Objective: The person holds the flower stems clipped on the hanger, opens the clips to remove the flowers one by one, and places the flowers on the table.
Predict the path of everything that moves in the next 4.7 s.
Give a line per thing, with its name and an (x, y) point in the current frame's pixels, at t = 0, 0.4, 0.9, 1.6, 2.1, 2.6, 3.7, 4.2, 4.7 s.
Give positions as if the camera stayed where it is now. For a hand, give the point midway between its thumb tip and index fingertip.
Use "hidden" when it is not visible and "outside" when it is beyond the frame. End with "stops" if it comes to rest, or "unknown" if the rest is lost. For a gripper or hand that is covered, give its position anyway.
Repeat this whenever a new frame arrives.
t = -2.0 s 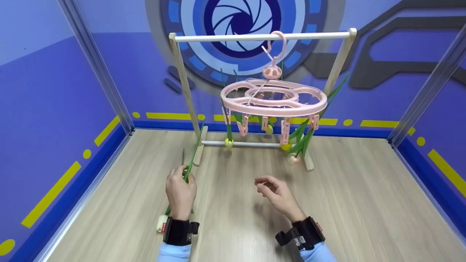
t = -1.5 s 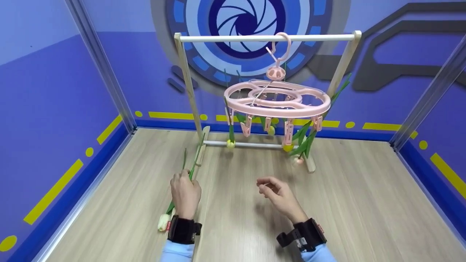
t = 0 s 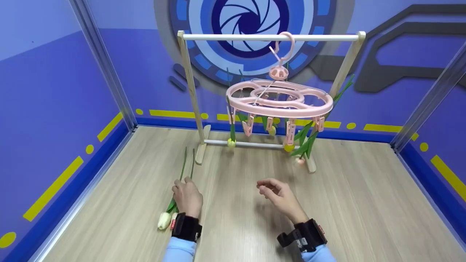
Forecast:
pale yellow tulip: (232, 125) (232, 125) (232, 125) (232, 125) (232, 125) (232, 125) (232, 124) (236, 127) (239, 134)
left hand: (195, 189) (198, 192) (200, 193) (208, 188) (223, 177) (233, 149) (237, 123) (239, 126) (241, 132)
right hand: (261, 188) (261, 188) (261, 189) (267, 184) (269, 175) (266, 162) (245, 144) (248, 140) (254, 139)

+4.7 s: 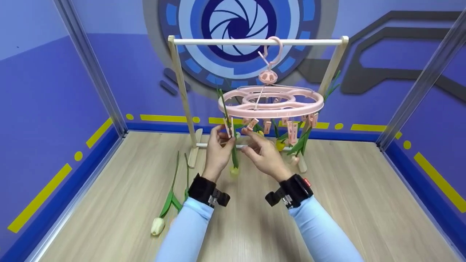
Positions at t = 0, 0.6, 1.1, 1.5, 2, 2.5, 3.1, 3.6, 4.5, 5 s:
pale yellow tulip: (231, 136) (232, 144) (233, 150) (234, 153) (235, 154) (235, 156) (233, 156) stops
left hand: (233, 134) (237, 143) (239, 150) (241, 152) (243, 160) (241, 169) (237, 170) stops

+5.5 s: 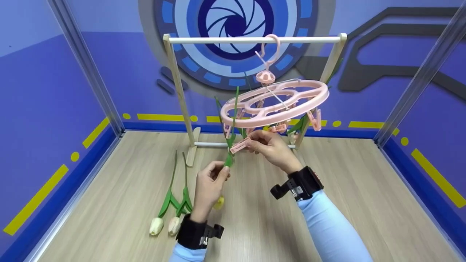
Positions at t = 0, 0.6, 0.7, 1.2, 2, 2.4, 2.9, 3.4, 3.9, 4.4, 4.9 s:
pink round clip hanger: (274, 103) (274, 104) (274, 104) (274, 103) (262, 100) stops
pale yellow tulip: (229, 156) (229, 157) (228, 157) (224, 155) (211, 154) (204, 155) (200, 159) (201, 168) (206, 174) (204, 181) (203, 186)
left hand: (232, 169) (231, 169) (231, 169) (227, 168) (214, 166) (208, 166) (204, 169) (205, 174) (208, 180) (206, 185) (204, 190)
right hand: (248, 145) (249, 145) (249, 144) (249, 143) (251, 144) (256, 148) (263, 162) (266, 175) (263, 186) (259, 189) (257, 190)

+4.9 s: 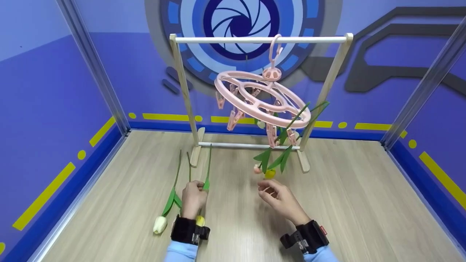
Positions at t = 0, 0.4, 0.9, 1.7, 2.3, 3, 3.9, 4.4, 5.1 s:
pale pink tulip: (276, 141) (276, 141) (276, 141) (276, 141) (276, 141) (276, 141) (301, 138) (283, 142) (271, 146)
left hand: (207, 190) (204, 192) (202, 194) (208, 188) (231, 180) (256, 169) (271, 164) stops
right hand: (261, 191) (260, 192) (261, 192) (266, 190) (284, 181) (308, 146) (301, 138) (289, 141) (274, 144)

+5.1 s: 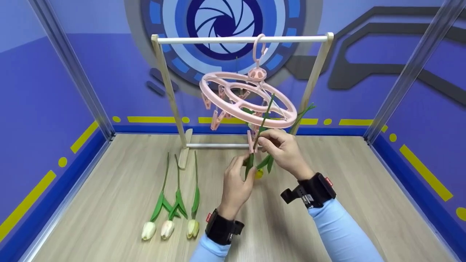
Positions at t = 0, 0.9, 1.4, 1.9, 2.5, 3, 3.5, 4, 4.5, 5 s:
pale pink tulip: (255, 146) (249, 147) (248, 148) (247, 149) (244, 150) (242, 151) stops
left hand: (256, 163) (254, 164) (252, 162) (251, 161) (246, 160) stops

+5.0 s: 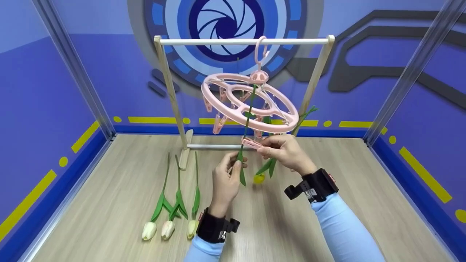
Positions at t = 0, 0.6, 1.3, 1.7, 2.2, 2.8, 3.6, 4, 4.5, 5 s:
pale pink tulip: (241, 150) (240, 150) (238, 150) (236, 150) (230, 151) (216, 152) (205, 161) (205, 165) (208, 171) (209, 176)
left hand: (245, 159) (244, 159) (242, 160) (240, 159) (234, 159) (221, 160) (211, 168) (208, 170) (210, 173) (211, 178)
right hand: (261, 153) (262, 153) (262, 152) (263, 151) (264, 150) (264, 149) (266, 146) (268, 144) (267, 153) (264, 166)

